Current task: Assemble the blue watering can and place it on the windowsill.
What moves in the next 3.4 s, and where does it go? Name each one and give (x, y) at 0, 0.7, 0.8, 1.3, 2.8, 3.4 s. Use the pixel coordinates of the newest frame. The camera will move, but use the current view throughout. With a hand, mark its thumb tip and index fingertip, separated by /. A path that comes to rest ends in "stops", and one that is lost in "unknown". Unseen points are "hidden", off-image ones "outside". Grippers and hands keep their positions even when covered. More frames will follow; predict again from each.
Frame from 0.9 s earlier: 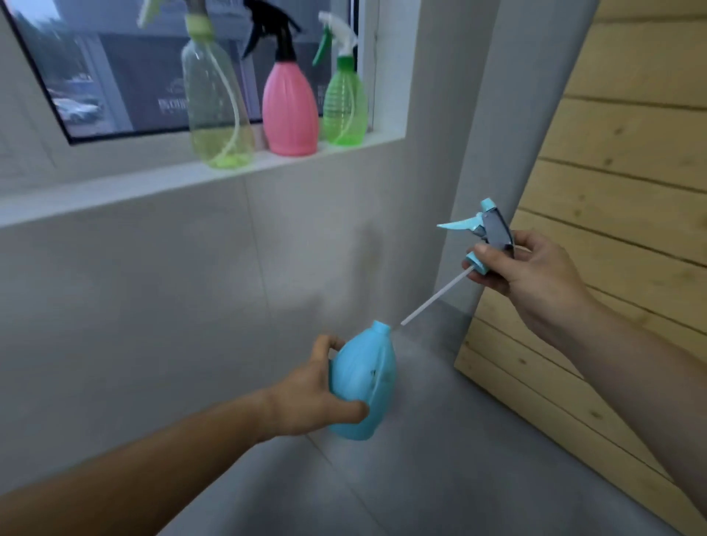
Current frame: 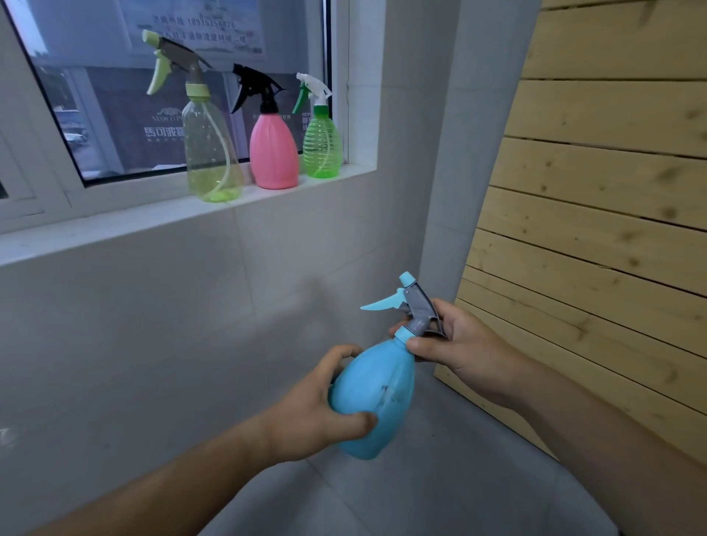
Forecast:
blue plastic bottle body: (373, 398) (379, 386) (378, 385) (377, 377) (278, 280) (116, 164)
blue and gray trigger spray head: (414, 305) (428, 309) (427, 311) (415, 302) (261, 186) (69, 61)
left hand: (373, 420)/(370, 358) (386, 403)/(381, 359) (392, 413)/(382, 356) (395, 390)/(370, 350) (266, 261)/(273, 251) (101, 144)/(87, 131)
right hand: (406, 342)/(398, 311) (412, 330)/(408, 314) (408, 329)/(407, 318) (402, 320)/(399, 320) (293, 295)/(293, 261) (121, 156)/(139, 126)

